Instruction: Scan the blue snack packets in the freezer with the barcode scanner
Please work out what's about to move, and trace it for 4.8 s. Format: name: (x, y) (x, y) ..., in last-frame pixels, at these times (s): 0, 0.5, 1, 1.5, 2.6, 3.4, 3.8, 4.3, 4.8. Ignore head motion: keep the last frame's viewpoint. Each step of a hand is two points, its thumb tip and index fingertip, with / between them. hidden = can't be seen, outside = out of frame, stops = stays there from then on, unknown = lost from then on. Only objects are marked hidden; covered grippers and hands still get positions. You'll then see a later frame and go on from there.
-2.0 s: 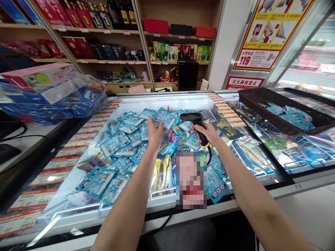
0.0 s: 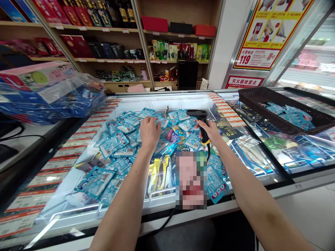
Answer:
black barcode scanner: (200, 120) (200, 119) (198, 120) (195, 121) (192, 123) (190, 124) (195, 121) (198, 121) (199, 120)
blue snack packet: (176, 116) (177, 115) (171, 114) (161, 114) (162, 114) (162, 114) (159, 115) (146, 121) hidden
left hand: (160, 122)/(159, 119) (180, 117)/(177, 124) (171, 120)/(166, 120) (162, 122)/(156, 120) (163, 122)/(157, 121) (163, 122)/(158, 121) (158, 119)/(152, 113) (146, 124)/(144, 116) (180, 132)/(178, 126)
right hand: (199, 121)/(197, 127) (198, 121)/(196, 124) (196, 123)/(195, 127) (195, 125)/(194, 128) (193, 129)/(190, 130) (191, 131)/(190, 133) (195, 126)/(194, 128) (197, 123)/(195, 126) (197, 123)/(194, 127)

